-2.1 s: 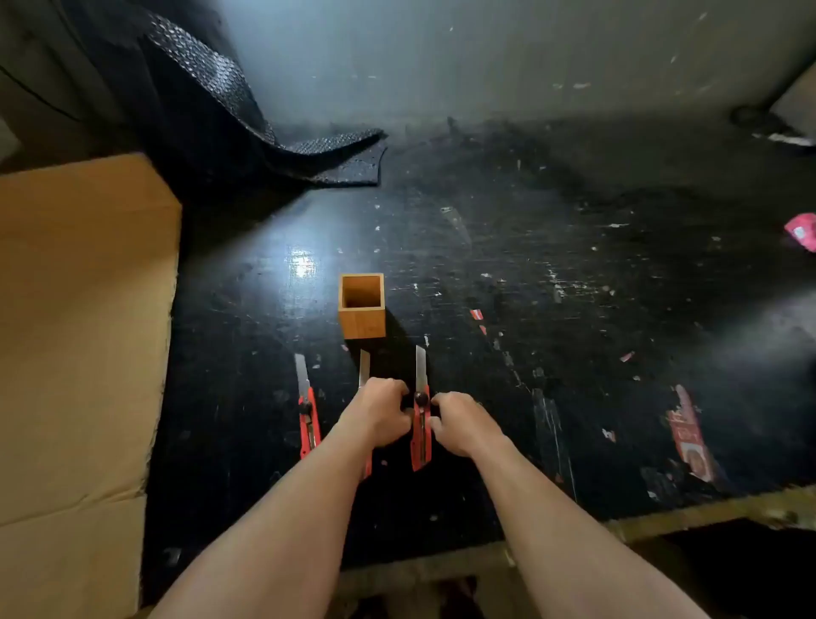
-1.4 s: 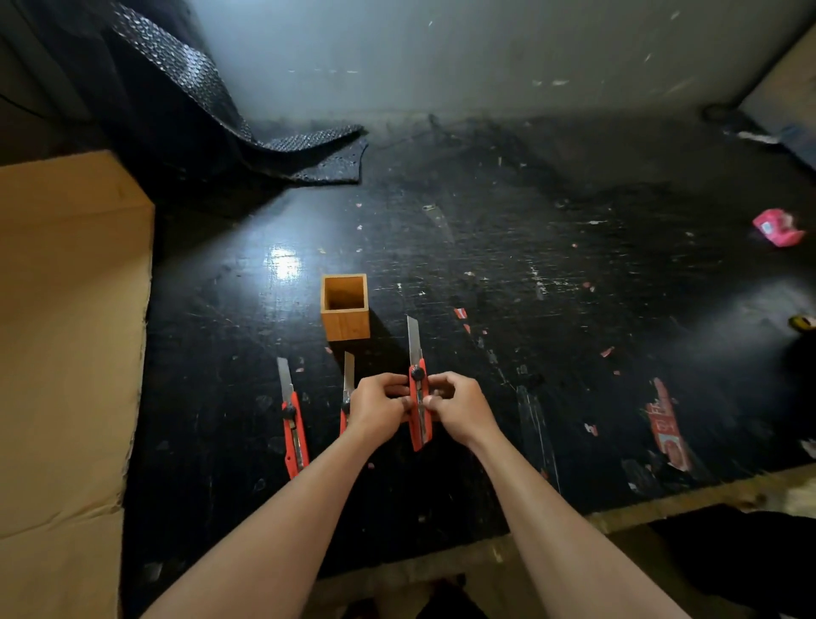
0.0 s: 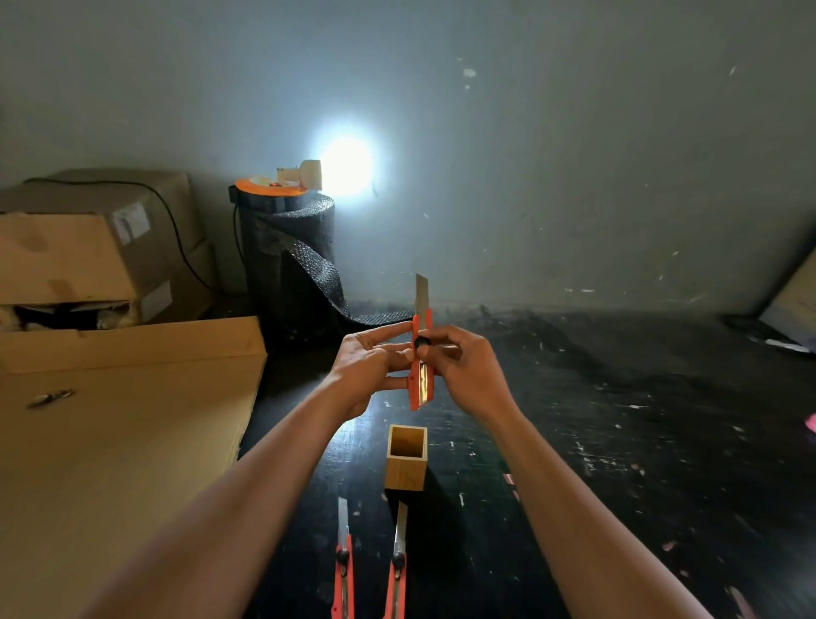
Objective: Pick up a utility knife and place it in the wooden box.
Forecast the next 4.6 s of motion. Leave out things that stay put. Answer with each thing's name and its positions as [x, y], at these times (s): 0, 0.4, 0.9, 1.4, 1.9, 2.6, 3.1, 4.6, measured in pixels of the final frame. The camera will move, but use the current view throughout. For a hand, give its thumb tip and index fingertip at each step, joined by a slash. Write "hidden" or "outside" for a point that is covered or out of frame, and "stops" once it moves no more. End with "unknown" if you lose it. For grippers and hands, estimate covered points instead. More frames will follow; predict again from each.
red utility knife: [422, 351] [422, 359] [415, 357] [414, 357] [416, 352] [412, 352] [413, 376] [414, 435]
left hand: [413, 356]/[417, 329] [414, 356]/[422, 333] [411, 345]/[416, 326] [405, 344]/[410, 325] [405, 341]/[411, 320] [402, 344]/[407, 322] [408, 370]/[412, 348] [418, 458]/[397, 429]
right hand: [422, 345]/[418, 334] [428, 362]/[421, 348] [417, 368]/[414, 356] [410, 388]/[416, 372] [405, 381]/[418, 364] [408, 385]/[413, 373] [415, 356]/[423, 343] [430, 424]/[433, 414]

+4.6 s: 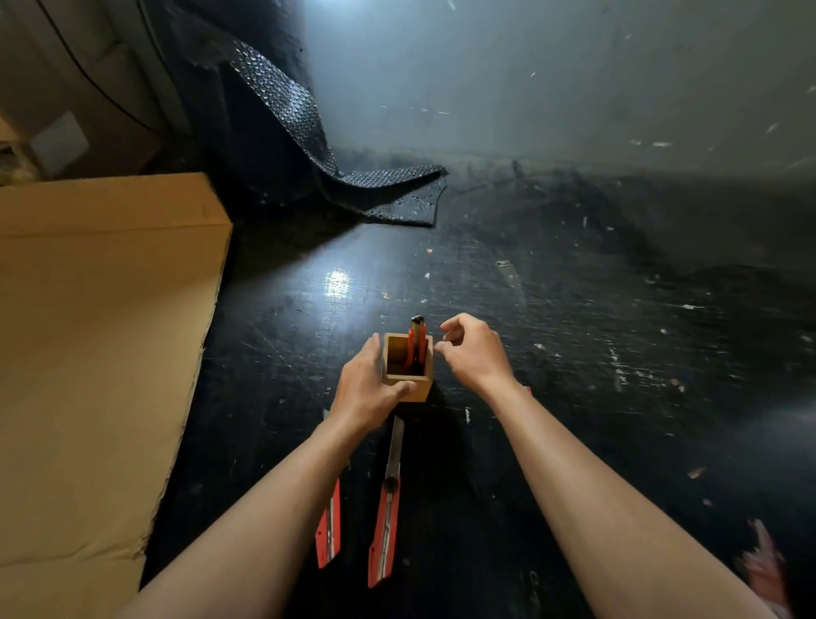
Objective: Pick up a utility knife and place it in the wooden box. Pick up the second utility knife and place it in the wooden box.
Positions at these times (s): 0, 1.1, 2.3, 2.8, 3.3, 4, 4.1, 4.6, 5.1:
red utility knife: [386, 510] [400, 523] [423, 322] [424, 308] [424, 316] [421, 317] [421, 316] [415, 312] [413, 323]
left hand: [419, 385]/[394, 344] [393, 529]/[398, 495] [401, 342]/[420, 289] [409, 314]/[420, 259] [403, 314]/[420, 258] [403, 321]/[413, 260] [402, 319]/[412, 259] [399, 319]/[410, 262] [390, 331]/[397, 296]
right hand: [437, 342]/[442, 328] [407, 546]/[406, 521] [421, 315]/[418, 282] [422, 361]/[420, 329] [407, 376]/[432, 363] [403, 377]/[426, 366] [404, 374]/[427, 355] [397, 370]/[427, 369] [416, 301]/[423, 276]

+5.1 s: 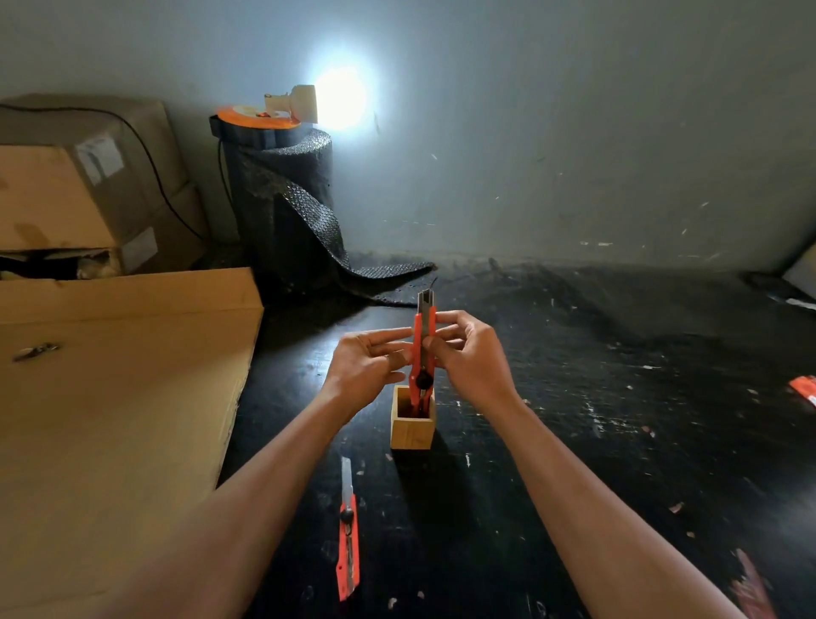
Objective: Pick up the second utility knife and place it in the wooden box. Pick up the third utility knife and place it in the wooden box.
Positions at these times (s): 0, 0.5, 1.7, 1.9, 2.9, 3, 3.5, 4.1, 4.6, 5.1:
red utility knife: [423, 350] [415, 371] [405, 393] stops
red utility knife: [347, 534] [347, 534] [347, 534] [348, 527] [388, 425] [397, 405] [432, 336] [423, 311] [426, 302] [427, 300]
left hand: [407, 357]/[411, 334] [415, 414]/[393, 378] [376, 476]/[369, 448] [351, 518]/[354, 499] [379, 459]/[383, 429] [386, 439]/[391, 407] [412, 380]/[425, 341] [410, 334]/[412, 298] [413, 327]/[417, 290] [414, 327]/[417, 288]
right hand: [426, 332]/[429, 317] [415, 356]/[419, 352] [398, 449]/[399, 441] [379, 510]/[383, 493] [397, 467]/[397, 445] [407, 444]/[406, 424] [435, 332]/[430, 308] [422, 351]/[422, 334] [417, 340]/[428, 322] [422, 343]/[425, 322]

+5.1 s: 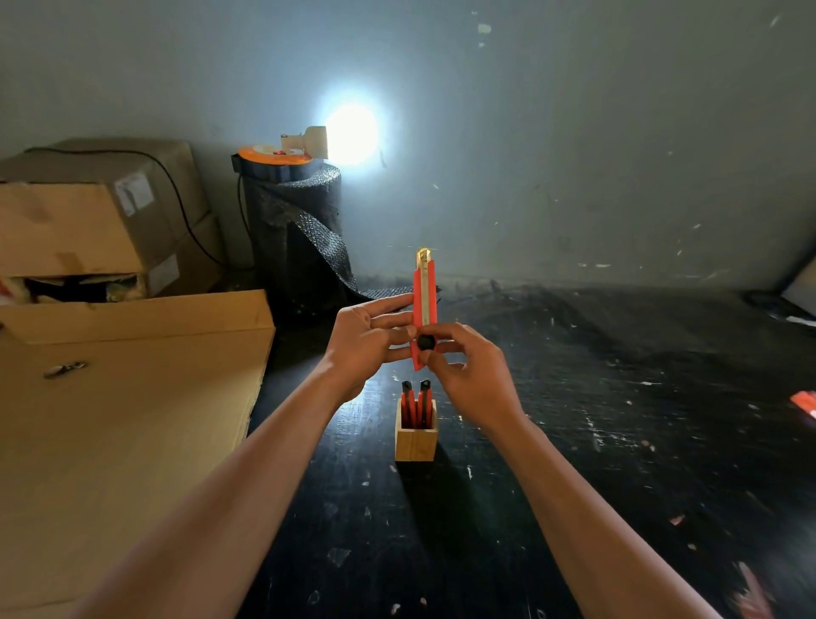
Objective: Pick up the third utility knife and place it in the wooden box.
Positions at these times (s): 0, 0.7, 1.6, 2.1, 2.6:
red utility knife: [423, 310] [424, 316] [428, 372] [423, 404] [421, 405]
left hand: [413, 335]/[415, 301] [415, 340]/[419, 308] [409, 409]/[390, 380] [413, 428]/[402, 400] [416, 428]/[404, 405]
right hand: [419, 349]/[422, 330] [420, 352]/[423, 338] [429, 361]/[433, 362] [428, 404]/[425, 402] [435, 404]/[432, 399]

